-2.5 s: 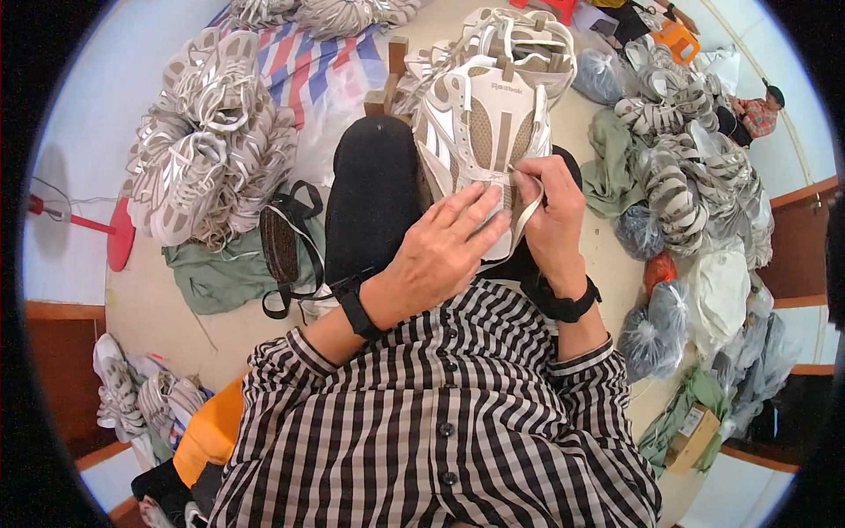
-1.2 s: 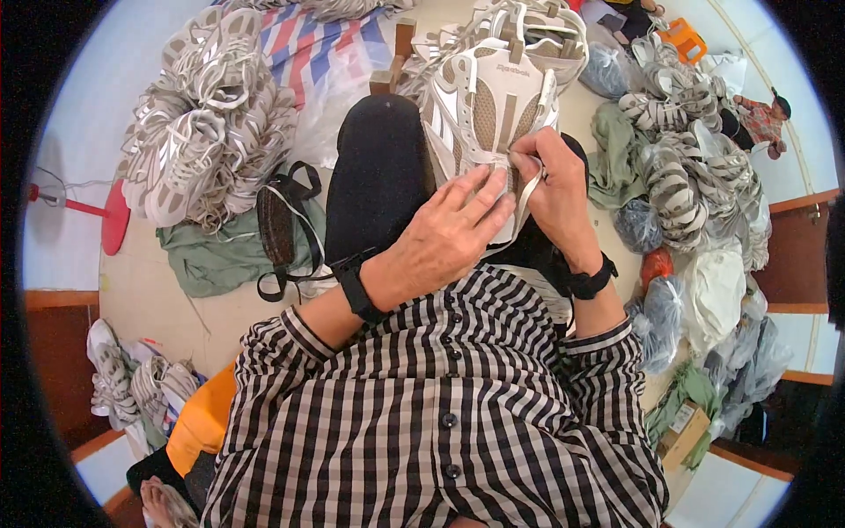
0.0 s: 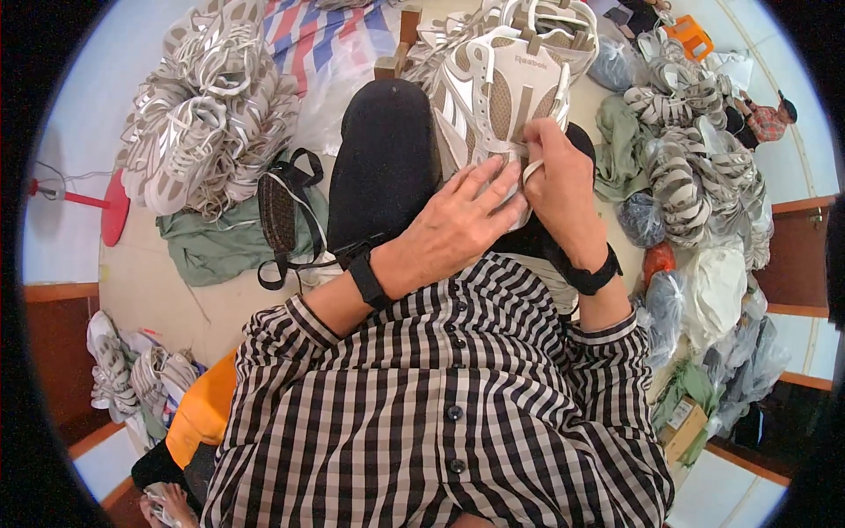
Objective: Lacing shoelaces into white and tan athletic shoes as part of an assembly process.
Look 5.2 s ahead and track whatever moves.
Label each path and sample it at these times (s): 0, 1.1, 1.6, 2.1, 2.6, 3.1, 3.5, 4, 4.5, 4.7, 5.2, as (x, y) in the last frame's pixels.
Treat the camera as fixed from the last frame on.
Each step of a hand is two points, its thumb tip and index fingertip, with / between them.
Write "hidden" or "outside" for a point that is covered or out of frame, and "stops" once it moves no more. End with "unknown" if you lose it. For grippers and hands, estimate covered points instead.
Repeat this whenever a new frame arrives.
flat white shoelace: (531, 170) (514, 169) (492, 186) (498, 132) (506, 128) (507, 127) (499, 126) (500, 127) (509, 128) (498, 127) (508, 127)
left hand: (489, 226)/(516, 196) (489, 136)/(493, 123) (420, 134)/(417, 126) (375, 128)/(377, 110) (324, 155)/(328, 165) (146, 193)/(147, 198) (314, 159)/(319, 123) (397, 128)/(400, 135) (325, 157)/(328, 151) (309, 159)/(310, 138) (295, 164)/(300, 154)
right hand: (531, 154)/(532, 137) (513, 138)/(518, 133) (551, 128)/(527, 132) (514, 167)/(512, 164) (662, 212)/(649, 203) (744, 240)/(738, 228) (662, 320)/(664, 322) (669, 289)/(650, 296) (582, 224)/(584, 209) (556, 193)/(557, 185) (617, 260)/(610, 259)

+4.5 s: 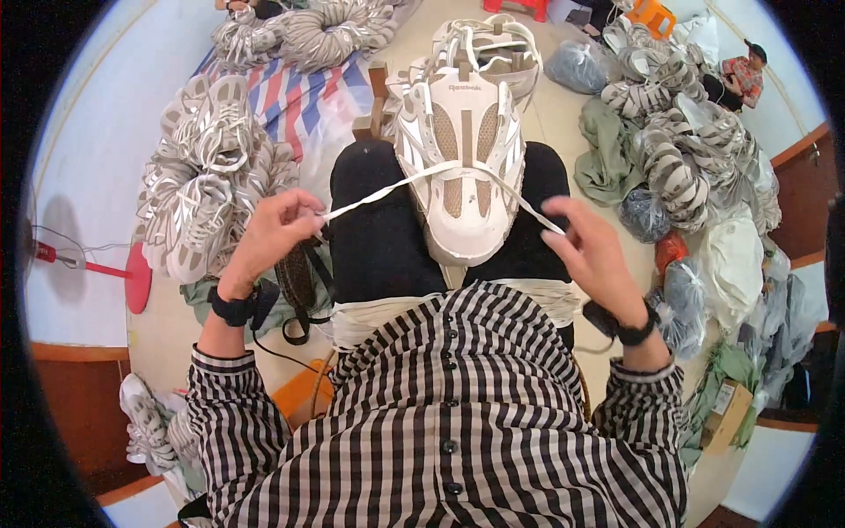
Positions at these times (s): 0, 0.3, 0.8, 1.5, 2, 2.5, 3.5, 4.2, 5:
flat white shoelace: (465, 165) (459, 165) (463, 164) (466, 160) (470, 158) (452, 152) (460, 156) (466, 162) (461, 167)
left hand: (316, 221)/(318, 215) (304, 224)/(301, 207) (294, 229)/(296, 220) (246, 239)/(250, 219) (163, 267)/(160, 253) (114, 313)/(114, 310) (121, 376)/(122, 380) (188, 247)/(187, 236) (434, 219)/(437, 210)
right hand: (554, 236)/(555, 222) (530, 212)/(530, 205) (597, 262)/(591, 263) (679, 247)/(680, 240) (716, 292)/(717, 287) (719, 342)/(719, 338) (723, 342)/(721, 340) (527, 164)/(523, 155) (474, 221)/(459, 203)

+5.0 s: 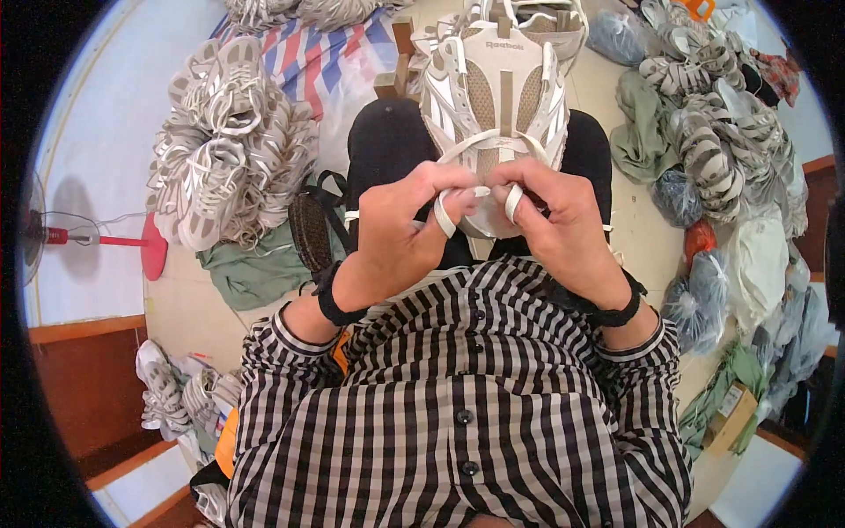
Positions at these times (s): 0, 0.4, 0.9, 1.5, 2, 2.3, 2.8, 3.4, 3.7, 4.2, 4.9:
white and tan shoe upper: (499, 129) (499, 129) (499, 129) (501, 131) (500, 131) (500, 130) (499, 128) (501, 125) (504, 123) (511, 132) (515, 135)
flat white shoelace: (499, 133) (499, 132) (498, 133) (499, 139) (498, 139) (495, 137) (495, 139) (499, 141) (503, 137) (508, 150) (430, 191)
left hand: (464, 191)/(469, 181) (455, 203)/(457, 191) (480, 216)/(472, 205) (466, 133)/(460, 149) (462, 144)/(456, 162) (455, 145)/(452, 162) (467, 143)/(455, 154) (473, 143)/(462, 143) (441, 104)/(451, 84) (473, 150)/(490, 128) (491, 143)/(480, 142)
right hand: (511, 196)/(493, 173) (515, 203)/(491, 182) (511, 219)/(487, 201) (539, 151)/(539, 143) (546, 149)/(551, 137) (538, 153)/(541, 131) (538, 146)/(542, 131) (543, 154)/(540, 130) (590, 124)/(584, 102) (551, 146)/(541, 132) (551, 153)/(560, 148)

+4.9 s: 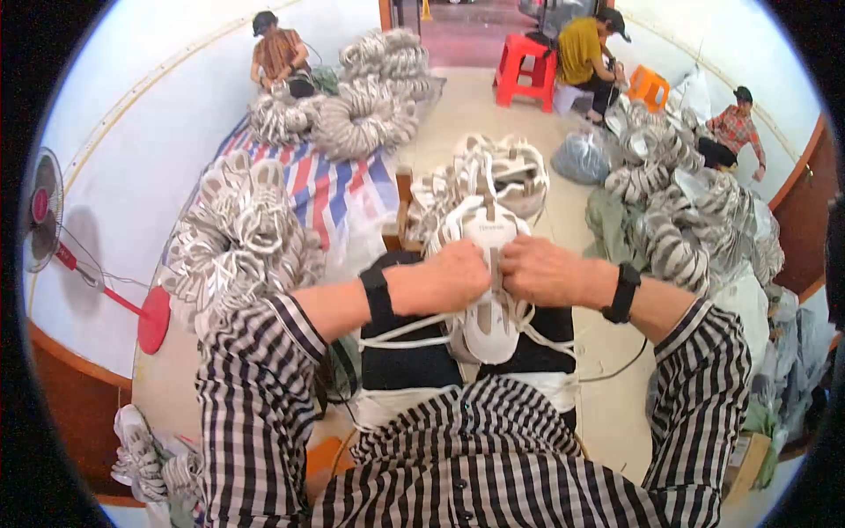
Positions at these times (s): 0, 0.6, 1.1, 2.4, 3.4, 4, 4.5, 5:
flat white shoelace: (429, 325) (432, 340) (440, 325) (464, 290) (478, 287) stops
left hand: (473, 287)/(466, 287) (487, 295)/(480, 295) (474, 293)/(467, 288) (475, 228)/(474, 241) (501, 215)/(505, 220) (506, 225)/(510, 231) (498, 227)/(506, 235) (498, 228)/(506, 233)
right hand: (519, 290)/(525, 285) (510, 284)/(519, 282) (504, 240)/(510, 245) (491, 237)/(493, 243) (506, 229)/(510, 227) (509, 232)/(512, 235) (507, 231)/(509, 230) (512, 237)/(516, 233)

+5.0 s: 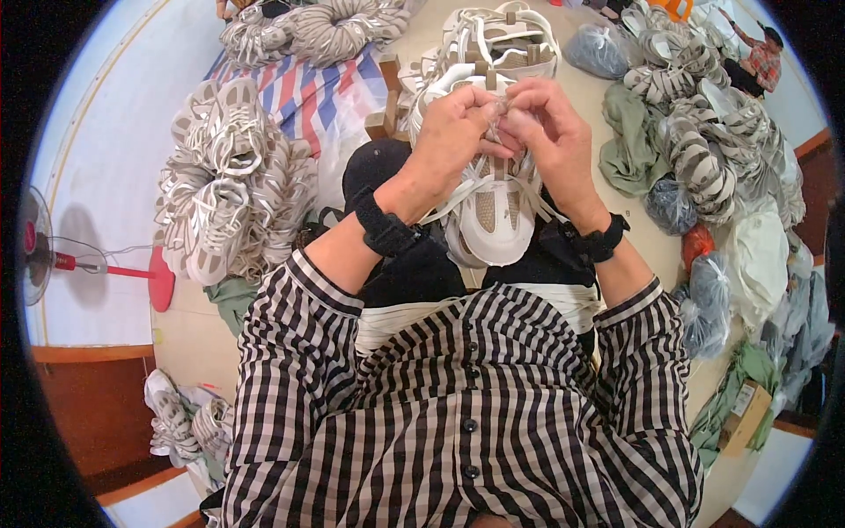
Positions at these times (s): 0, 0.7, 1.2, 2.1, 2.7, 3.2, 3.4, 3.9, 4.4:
white and tan shoe upper: (494, 174) (492, 175) (491, 179) (474, 175) (476, 174) (470, 179) (470, 179) (470, 179) (471, 165)
flat white shoelace: (478, 185) (476, 186) (476, 185) (477, 191) (478, 182) (478, 185) (480, 173) (491, 130) (471, 129)
left hand: (498, 104)/(509, 111) (499, 108)/(510, 110) (502, 112)/(509, 122) (470, 54)/(475, 27) (444, 163)/(457, 135) (443, 170)/(464, 136) (444, 171)/(467, 136) (482, 258)/(519, 226) (489, 246)/(506, 213)
right hand: (516, 114)/(521, 108) (509, 129)/(521, 122) (509, 131)/(516, 127) (503, 120)/(490, 98) (521, 193)/(526, 188) (545, 126)/(543, 88) (467, 134)/(460, 132) (474, 96)/(485, 141) (464, 113)/(481, 152)

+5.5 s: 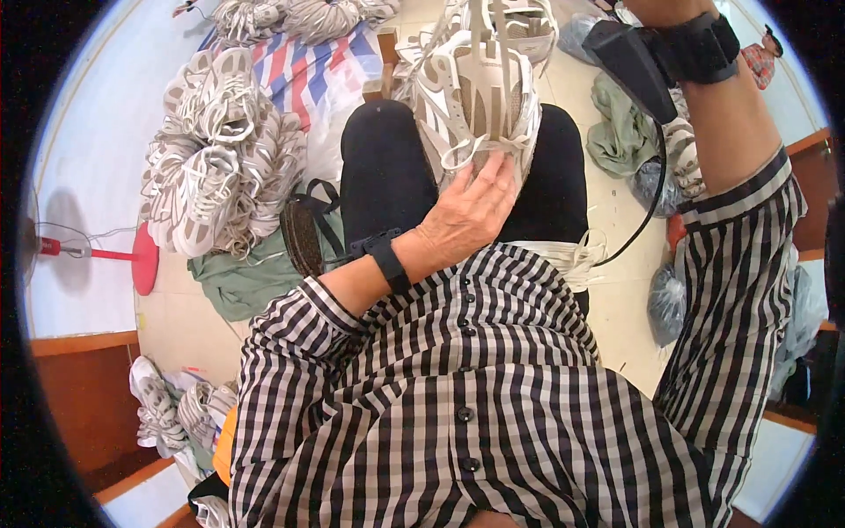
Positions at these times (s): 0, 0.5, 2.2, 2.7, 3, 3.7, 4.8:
white and tan shoe upper: (481, 127) (484, 128) (485, 130) (485, 130) (485, 130) (490, 123) (497, 132)
flat white shoelace: (494, 92) (492, 85) (495, 94) (489, 117) (487, 125) (461, 114) (486, 122)
left hand: (498, 208)/(507, 178) (497, 204)/(507, 174) (534, 31)/(536, 51) (228, 64)/(244, 63) (226, 147)/(222, 151) (438, 112)/(439, 93) (445, 123)/(444, 118)

